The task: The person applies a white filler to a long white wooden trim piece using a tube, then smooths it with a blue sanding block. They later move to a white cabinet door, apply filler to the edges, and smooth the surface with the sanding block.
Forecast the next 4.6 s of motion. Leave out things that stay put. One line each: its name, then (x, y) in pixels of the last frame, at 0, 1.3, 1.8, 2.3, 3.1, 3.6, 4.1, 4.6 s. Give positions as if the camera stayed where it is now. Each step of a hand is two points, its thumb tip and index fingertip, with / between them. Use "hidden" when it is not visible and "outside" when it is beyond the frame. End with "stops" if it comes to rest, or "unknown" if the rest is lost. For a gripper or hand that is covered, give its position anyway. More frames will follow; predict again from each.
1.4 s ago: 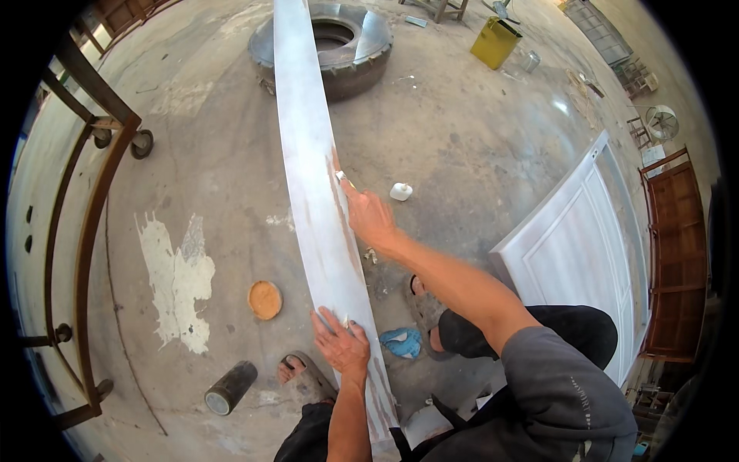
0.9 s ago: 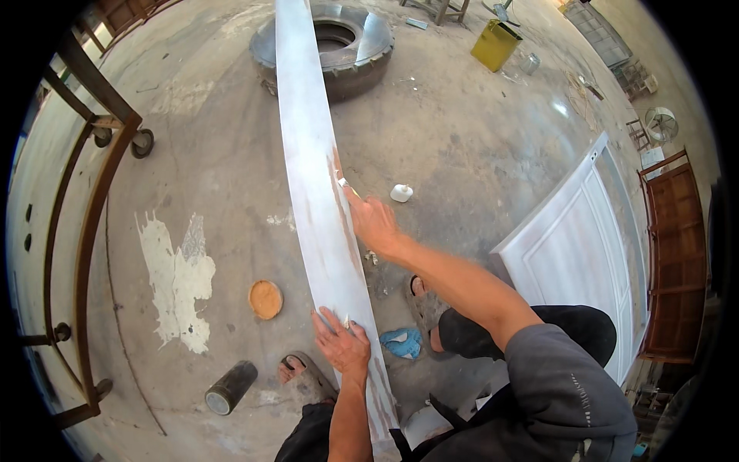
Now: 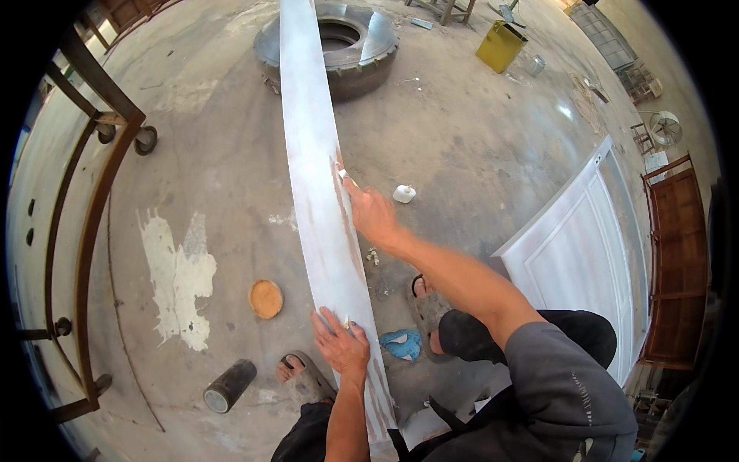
yellow utility knife: (351, 182) (348, 160) (348, 192) (354, 179) (353, 165) (344, 176) (352, 191) (353, 187)
right hand: (356, 200)/(346, 180) (355, 177)/(347, 158) (359, 209)/(350, 190) (362, 197)/(352, 176) (359, 186)/(350, 165) (354, 191)/(344, 174) (364, 213)/(354, 193) (361, 206)/(351, 186)

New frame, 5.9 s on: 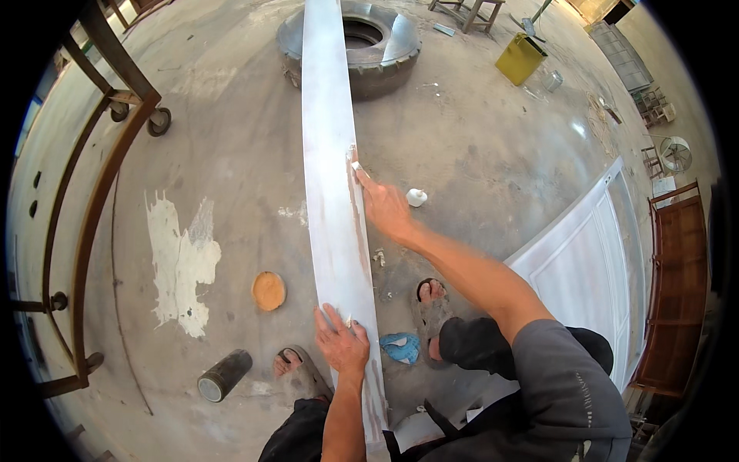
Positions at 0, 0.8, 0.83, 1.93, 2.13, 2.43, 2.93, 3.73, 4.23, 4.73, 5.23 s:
yellow utility knife: (363, 172) (400, 382) stops
blue sandpaper sheet: (398, 344) (394, 343) (395, 342) (374, 180) (378, 183) (375, 169) (375, 156) (375, 170) (382, 189) (373, 143) (377, 187)
right hand: (368, 196)/(360, 177) (402, 346)/(397, 329) (402, 343)/(397, 327) (361, 167)/(371, 173) (361, 166)/(374, 172) (361, 156)/(369, 160) (359, 153)/(369, 156) (355, 168)/(368, 172) (360, 176)/(372, 180) (354, 139)/(366, 145) (357, 173)/(369, 176)

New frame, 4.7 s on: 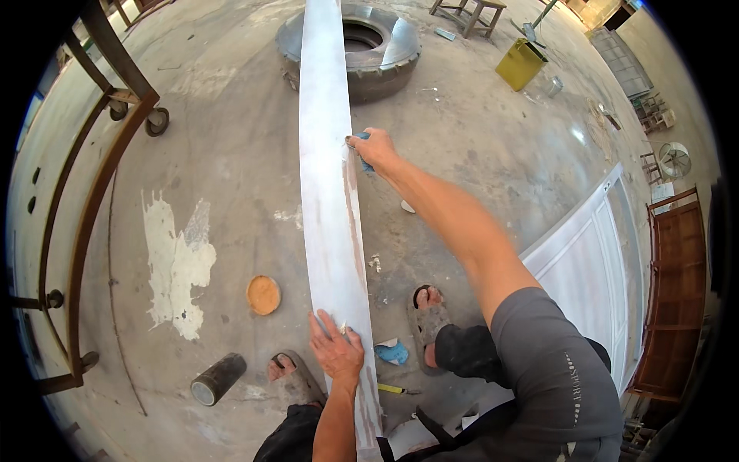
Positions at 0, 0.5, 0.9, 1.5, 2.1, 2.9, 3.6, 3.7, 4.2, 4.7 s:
blue sandpaper sheet: (364, 149) (369, 193) (364, 167) (364, 200) (367, 229) (381, 292) (380, 284) (385, 303) (384, 307) (409, 354)
right hand: (345, 145)/(357, 151) (348, 179)/(360, 182) (347, 169)/(359, 166) (348, 205)/(361, 202) (353, 232)/(369, 231) (362, 280)/(377, 278) (363, 283)/(380, 281) (364, 290)/(382, 287) (364, 291)/(381, 289) (394, 349)/(403, 336)

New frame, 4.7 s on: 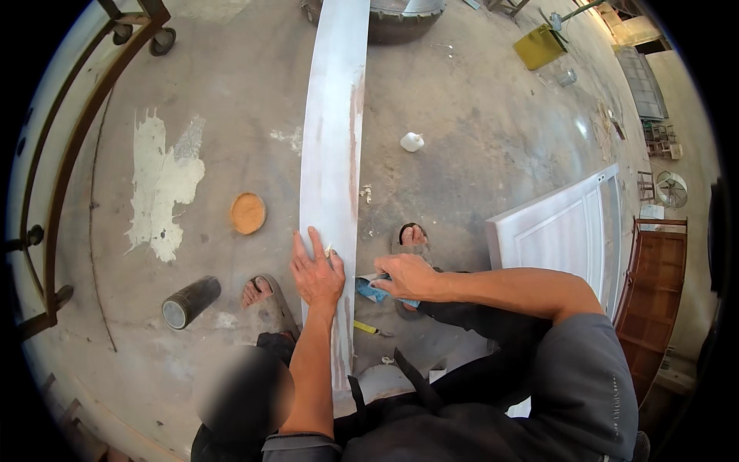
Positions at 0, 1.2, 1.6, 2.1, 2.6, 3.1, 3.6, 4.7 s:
blue sandpaper sheet: (390, 289) (490, 327) (478, 318) (457, 297) (491, 246) (437, 212) (417, 168) (392, 297)
small white glue bottle: (412, 142) (412, 142) (412, 142) (412, 142) (412, 142) (412, 142) (409, 139) (369, 278)
left hand: (329, 253)/(309, 229) (356, 275)/(334, 250) (339, 292)/(308, 278) (237, 417)/(218, 400) outside outside outside (376, 334)/(371, 327)
right hand: (376, 282)/(386, 270) (473, 321)/(483, 306) (467, 306)/(474, 295) (436, 291)/(437, 277) (479, 227)/(472, 215) (430, 185)/(431, 181) (403, 147)/(411, 137) (375, 285)/(375, 270)

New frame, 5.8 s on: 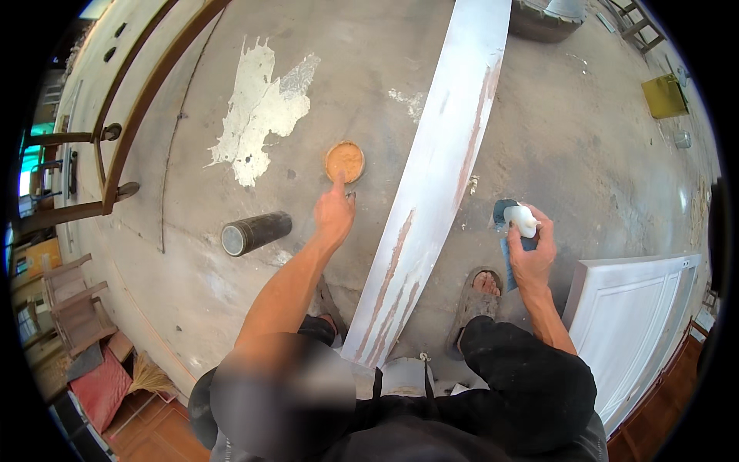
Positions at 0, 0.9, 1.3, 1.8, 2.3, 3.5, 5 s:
crumpled blue sandpaper piece: (505, 214) outside hidden hidden hidden hidden hidden
round dish of orange filler: (344, 162) (158, 314) outside outside (122, 441) hidden hidden
left hand: (354, 193)/(344, 175) (224, 350)/(227, 334) outside/(230, 461) outside (132, 415)/(139, 418) unknown
right hand: (514, 226)/(526, 214) outside unknown

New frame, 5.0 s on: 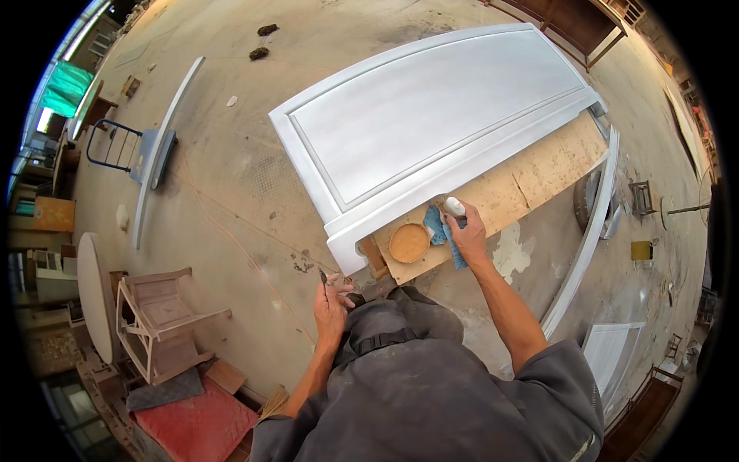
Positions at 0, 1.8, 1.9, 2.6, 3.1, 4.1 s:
yellow utility knife: (324, 282) (317, 261) (317, 260) (296, 285) (314, 342) (314, 326)
blue sandpaper sheet: (456, 244) (469, 198) stops
left hand: (330, 281)/(338, 276) (319, 261)/(328, 259) (320, 258)/(329, 257) (288, 265)/(297, 264) (315, 338)/(322, 340) (314, 323)/(321, 326)
right hand: (450, 217)/(458, 203) (421, 250)/(422, 246) (421, 247)/(422, 245) (421, 243)/(422, 240) (348, 223)/(352, 221) (348, 219)/(358, 216)

